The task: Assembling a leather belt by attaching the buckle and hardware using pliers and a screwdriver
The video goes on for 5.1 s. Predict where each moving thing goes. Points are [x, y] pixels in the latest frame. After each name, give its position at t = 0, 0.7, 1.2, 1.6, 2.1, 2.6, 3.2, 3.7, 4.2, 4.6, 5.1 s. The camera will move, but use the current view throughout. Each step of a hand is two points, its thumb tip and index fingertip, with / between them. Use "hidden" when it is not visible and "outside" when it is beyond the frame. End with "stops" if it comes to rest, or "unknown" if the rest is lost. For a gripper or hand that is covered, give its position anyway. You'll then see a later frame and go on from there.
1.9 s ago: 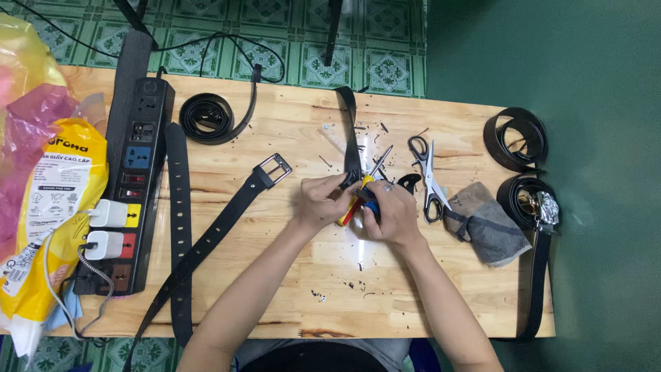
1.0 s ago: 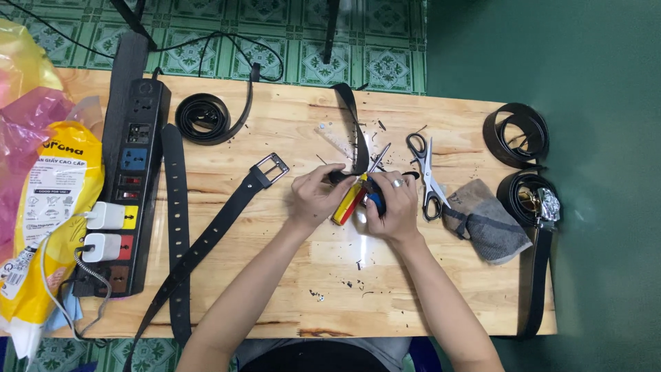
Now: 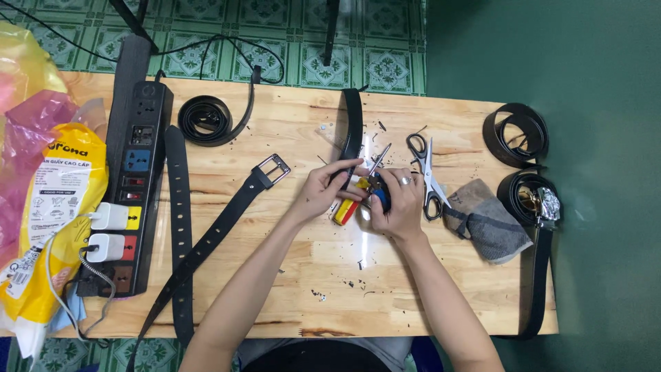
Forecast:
black leather belt strap without buckle: [353, 132] [346, 130] [345, 129] [347, 130] [345, 127] [347, 129] [341, 128] stops
left hand: [346, 172]/[362, 160] [351, 176]/[355, 176] [346, 170]/[359, 167] [338, 184]/[357, 145] [344, 182]/[355, 141] [355, 179]/[362, 161] [349, 177]/[355, 164] stops

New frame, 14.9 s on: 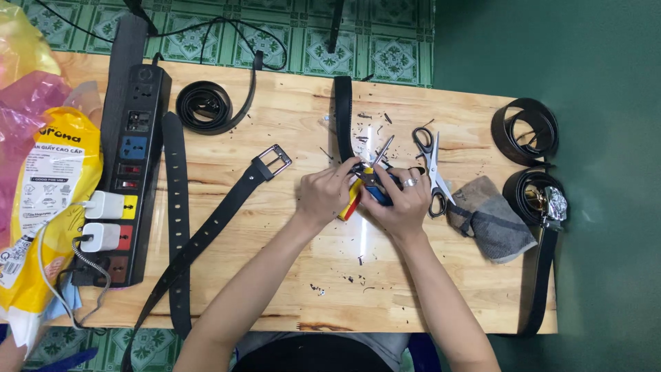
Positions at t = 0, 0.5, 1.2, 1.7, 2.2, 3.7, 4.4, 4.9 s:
blue-handled cutting pliers: [375, 189] [380, 192] [370, 207] [371, 207] [376, 207] [386, 200] [449, 166] [447, 163]
left hand: [348, 174]/[357, 162] [349, 172]/[354, 158] [345, 173]/[359, 160] [351, 176]/[363, 160] [364, 194]/[365, 162] [352, 175]/[361, 155] [341, 160]/[348, 143] [345, 165]/[351, 147]
right hand: [364, 182]/[375, 168] [368, 191]/[365, 181] [376, 190]/[343, 202] [378, 188]/[344, 204] [380, 182]/[356, 218] [392, 193]/[367, 187] [437, 160]/[463, 148] [435, 159]/[462, 145]

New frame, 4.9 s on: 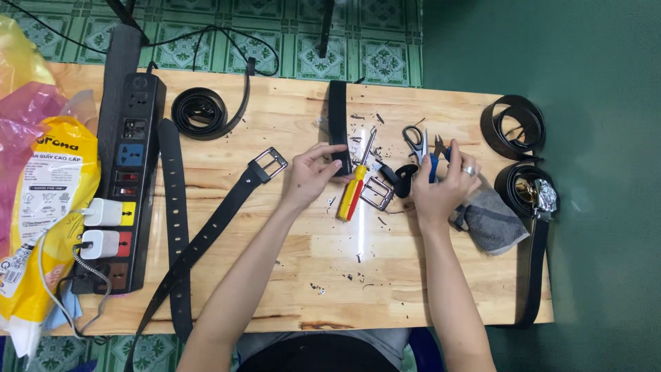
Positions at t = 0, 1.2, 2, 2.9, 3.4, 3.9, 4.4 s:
blue-handled cutting pliers: [439, 159] [428, 167] [438, 170] stops
loose silver belt buckle: [377, 192] [377, 192] [377, 192] [377, 192] [377, 192] [377, 192] [375, 212]
right hand: [427, 155]/[452, 141] [430, 173]/[427, 151] [382, 185]/[370, 193] [379, 182]/[378, 178] [377, 185]/[375, 183] [384, 187]/[385, 185] [393, 211]/[398, 204]

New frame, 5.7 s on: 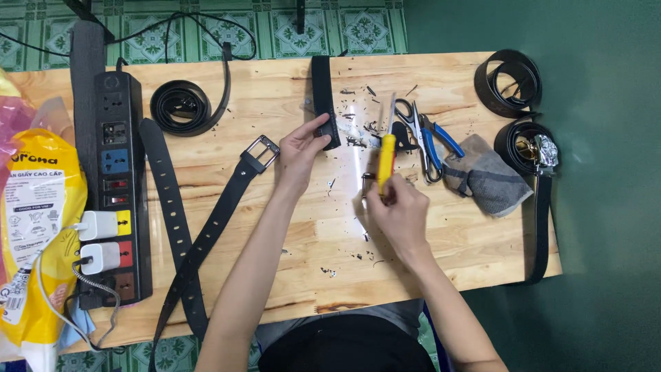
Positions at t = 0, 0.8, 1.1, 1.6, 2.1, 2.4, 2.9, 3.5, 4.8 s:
black leather belt strap without buckle: [323, 101] [326, 99] [326, 99] [328, 101] [326, 103] [325, 102] [306, 95] [289, 96] [370, 102]
yellow and red screwdriver: [387, 146] [343, 178] stops
black leather offcut: [403, 137] [403, 137] [402, 139] [419, 183] [415, 184] [413, 184] [413, 184] [413, 184] hidden
small black belt keeper loop: [387, 146] [387, 146] [387, 146] [387, 146] [389, 148] [420, 143] [425, 122] [425, 122] hidden
left hand: [332, 139]/[325, 115] [336, 140]/[328, 115] [336, 139]/[329, 114] [336, 141]/[330, 116] [337, 143]/[329, 118] [336, 140]/[329, 116] [310, 130]/[303, 106] [291, 131]/[284, 114] [252, 105]/[244, 89]
right hand: [370, 190]/[379, 200] [373, 195]/[376, 194] [416, 158]/[415, 150] [425, 210]/[419, 194] [390, 157]/[403, 148] [424, 156]/[432, 149] [400, 155]/[402, 146] [377, 143]/[378, 140] [391, 149]/[383, 135]

